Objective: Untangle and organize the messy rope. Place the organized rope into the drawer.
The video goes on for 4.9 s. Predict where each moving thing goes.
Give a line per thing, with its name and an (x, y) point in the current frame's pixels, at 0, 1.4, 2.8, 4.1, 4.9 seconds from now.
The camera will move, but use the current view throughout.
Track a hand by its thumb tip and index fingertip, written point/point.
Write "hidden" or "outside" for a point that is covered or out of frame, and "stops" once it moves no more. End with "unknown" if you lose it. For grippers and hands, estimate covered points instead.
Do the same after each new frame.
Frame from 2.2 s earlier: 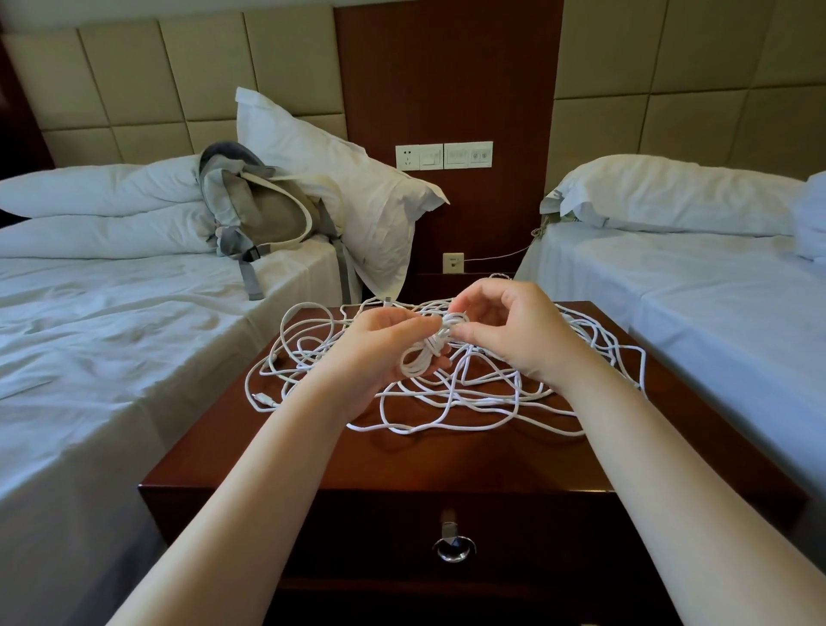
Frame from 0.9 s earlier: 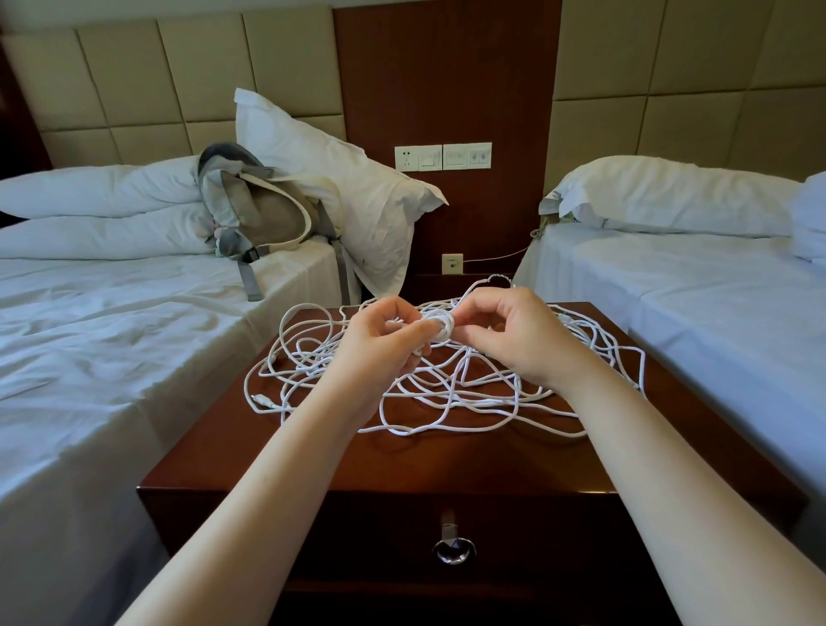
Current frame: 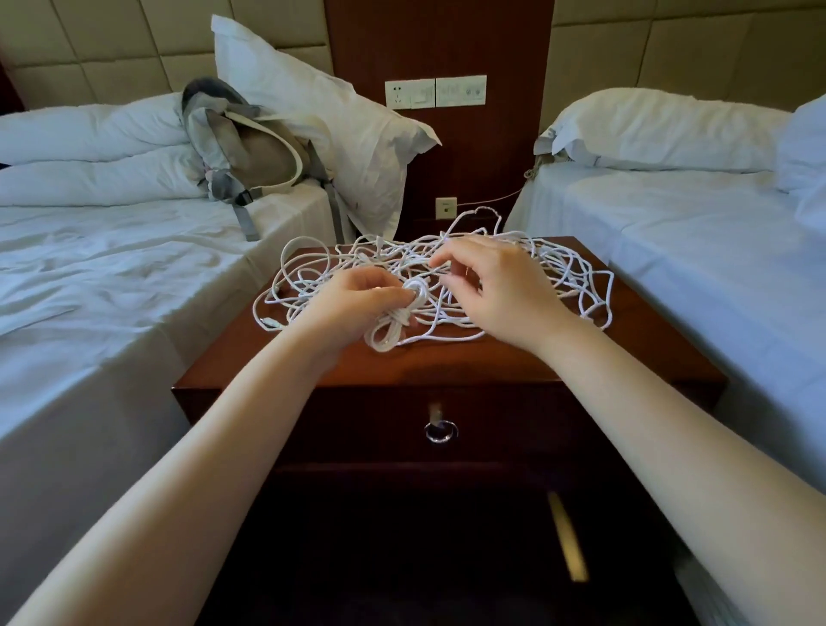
small bundled white cable: (396, 316) (343, 401) (264, 476) (216, 596) (216, 596)
wooden drawer with ring pull: (441, 426) (437, 484) (384, 454) stops
left hand: (415, 293)/(410, 301) (345, 377)/(338, 396) (283, 464)/(250, 457) (207, 470)/(208, 472) (242, 344)/(250, 353)
right hand: (442, 275)/(432, 267) (425, 464)/(453, 536) (283, 459)/(280, 473) (205, 591)/(197, 590) (279, 429)/(271, 439)

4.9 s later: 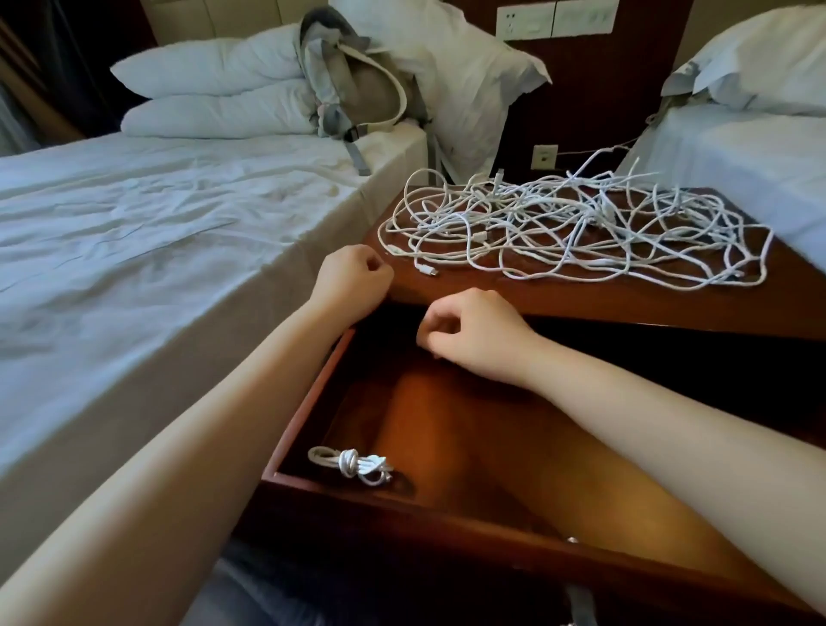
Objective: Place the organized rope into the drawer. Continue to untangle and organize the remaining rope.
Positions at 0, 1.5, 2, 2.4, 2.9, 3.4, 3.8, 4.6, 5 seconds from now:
tangled pile of white cables: (568, 230) (580, 220) (589, 215) (576, 219) (581, 216) (578, 219) (569, 220) stops
left hand: (380, 262)/(383, 272) (425, 176)/(426, 191) (479, 181)/(478, 189) (443, 194)/(439, 193) (498, 149)/(506, 160) (446, 182)/(447, 190) (490, 130)/(493, 166) (438, 196)/(430, 221) (452, 122)/(461, 156)
right hand: (418, 337)/(413, 344) (453, 211)/(476, 226) (529, 154)/(520, 170) (581, 133)/(569, 146) (555, 175)/(561, 117) (578, 146)/(562, 164) (595, 163)/(584, 184) (595, 148)/(586, 166) (589, 171)/(581, 196)

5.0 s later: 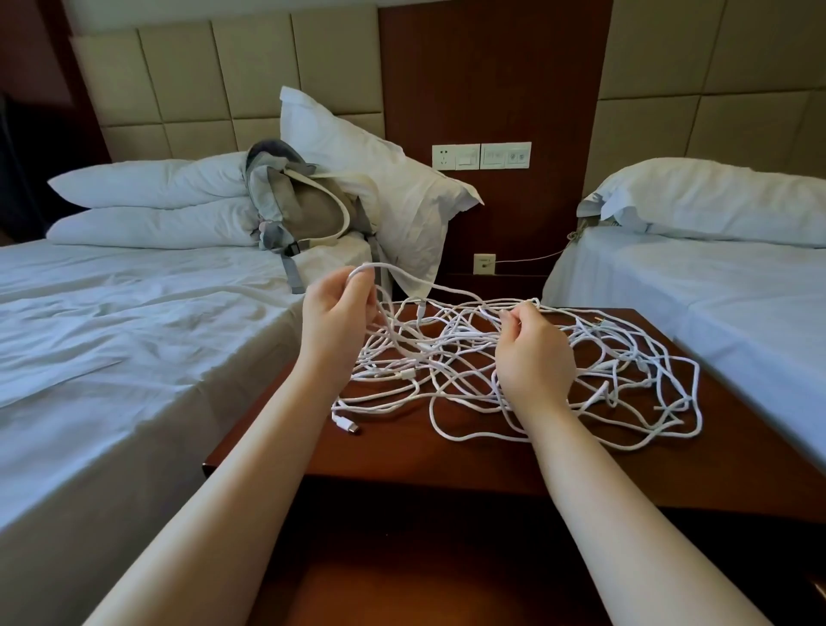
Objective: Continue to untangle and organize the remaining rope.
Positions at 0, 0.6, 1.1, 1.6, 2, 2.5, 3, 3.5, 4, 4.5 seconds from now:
long white cable: hidden hidden hidden hidden hidden hidden hidden (483, 256) (373, 248) (329, 310)
left hand: (363, 268)/(372, 305) (379, 289)/(372, 337) (406, 317)/(374, 252) (361, 294)/(367, 307) (336, 340)/(341, 327) (405, 306)/(399, 334) (341, 290)/(344, 327) (452, 314)/(424, 292) (385, 274)/(400, 306) (359, 326)/(322, 318)
right hand: (512, 309)/(507, 332) (470, 335)/(470, 300) (476, 310)/(473, 304) (457, 324)/(477, 335) (477, 315)/(479, 335) (447, 328)/(463, 346) (446, 333)/(448, 347) (487, 285)/(481, 295) (444, 316)/(447, 326) (491, 311)/(491, 328)

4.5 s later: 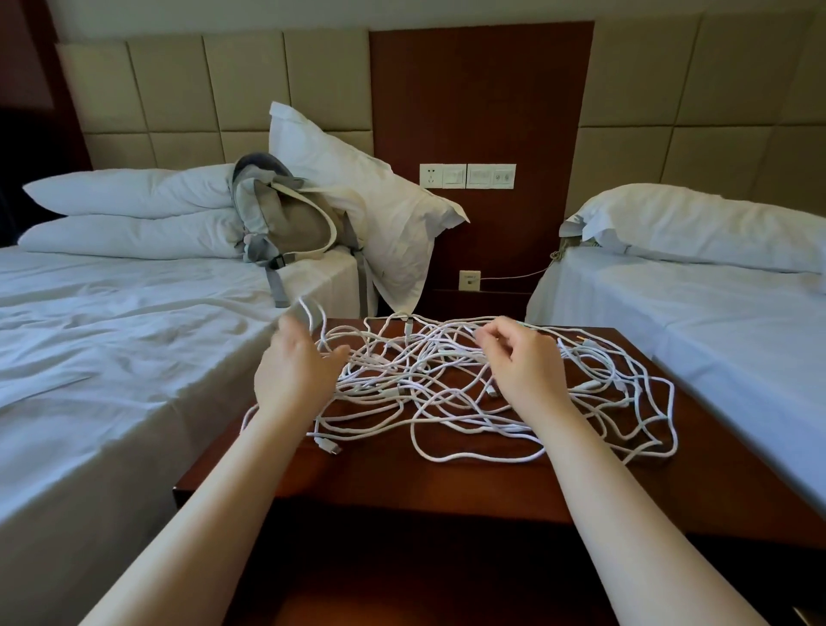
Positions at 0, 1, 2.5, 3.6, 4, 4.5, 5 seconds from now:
long white cable: (314, 325) (442, 254) (440, 323) (481, 287) (437, 320) (329, 298) (430, 319)
left hand: (343, 343)/(306, 333) (462, 341)/(470, 361) (441, 330)/(441, 353) (450, 309)/(439, 353) (473, 320)/(443, 359) (337, 281)/(350, 308) (448, 329)/(431, 361)
right hand: (477, 329)/(477, 346) (459, 269)/(436, 265) (449, 317)/(436, 300) (513, 249)/(510, 272) (449, 328)/(444, 345) (414, 351)/(428, 380) (460, 275)/(457, 275)

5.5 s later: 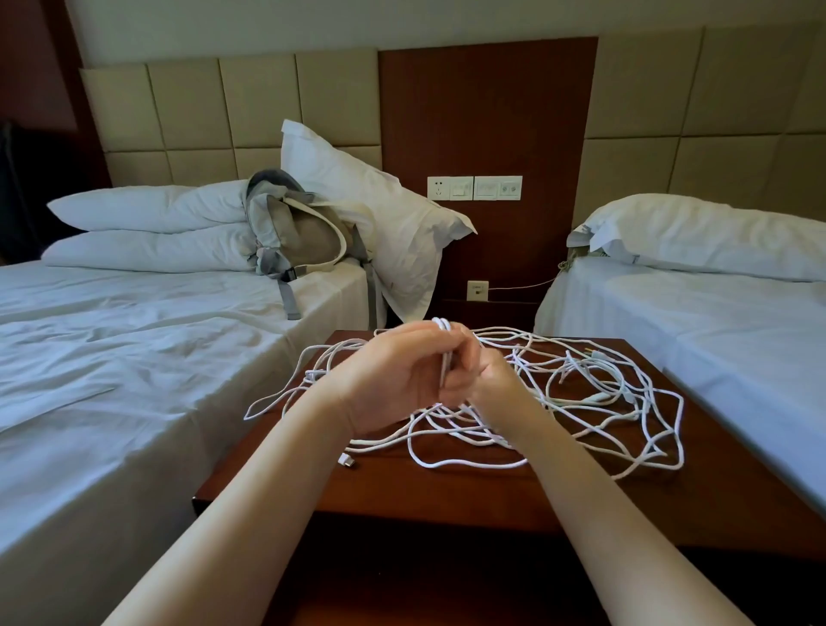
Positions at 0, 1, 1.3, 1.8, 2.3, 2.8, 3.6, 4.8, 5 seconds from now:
long white cable: (444, 350) (408, 337) (469, 360) (402, 316) (364, 312) (408, 340) (442, 349) (444, 338) (438, 362)
left hand: (467, 336)/(475, 368) (397, 317)/(392, 358) (478, 391)/(452, 411) (413, 296)/(423, 313) (372, 300)/(379, 329) (404, 338)/(406, 367) (465, 325)/(467, 369) (466, 345)/(431, 385) (465, 358)/(441, 383)
right hand: (430, 377)/(422, 389) (493, 299)/(484, 312) (517, 278)/(509, 285) (412, 373)/(408, 397) (469, 316)/(455, 334) (488, 302)/(491, 327) (444, 340)/(430, 358) (474, 291)/(478, 302) (472, 308)/(467, 318)

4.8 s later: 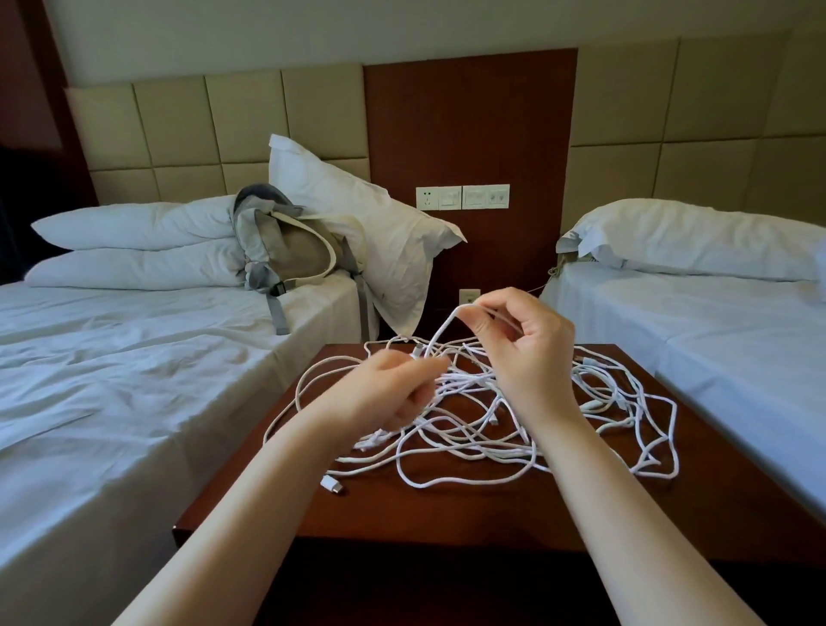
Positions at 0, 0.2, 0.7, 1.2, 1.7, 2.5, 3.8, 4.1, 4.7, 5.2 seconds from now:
long white cable: (430, 351) (424, 376) (386, 346) (345, 326) (316, 313) (427, 358) (473, 375) (455, 373) (424, 368) (446, 360)
left hand: (453, 357)/(417, 400) (451, 371)/(426, 399) (382, 307)/(390, 317) (331, 295)/(353, 306) (320, 294)/(359, 316) (447, 367)/(415, 404) (520, 418)/(481, 405) (488, 398)/(470, 394) (443, 375)/(425, 396) (464, 340)/(473, 372)
right hand: (458, 302)/(463, 313) (457, 319)/(454, 329) (399, 390)/(389, 414) (425, 372)/(435, 397) (426, 335)/(425, 398) (461, 318)/(487, 364) (532, 323)/(539, 372) (515, 332)/(532, 365) (498, 333)/(501, 342) (462, 372)/(464, 399)

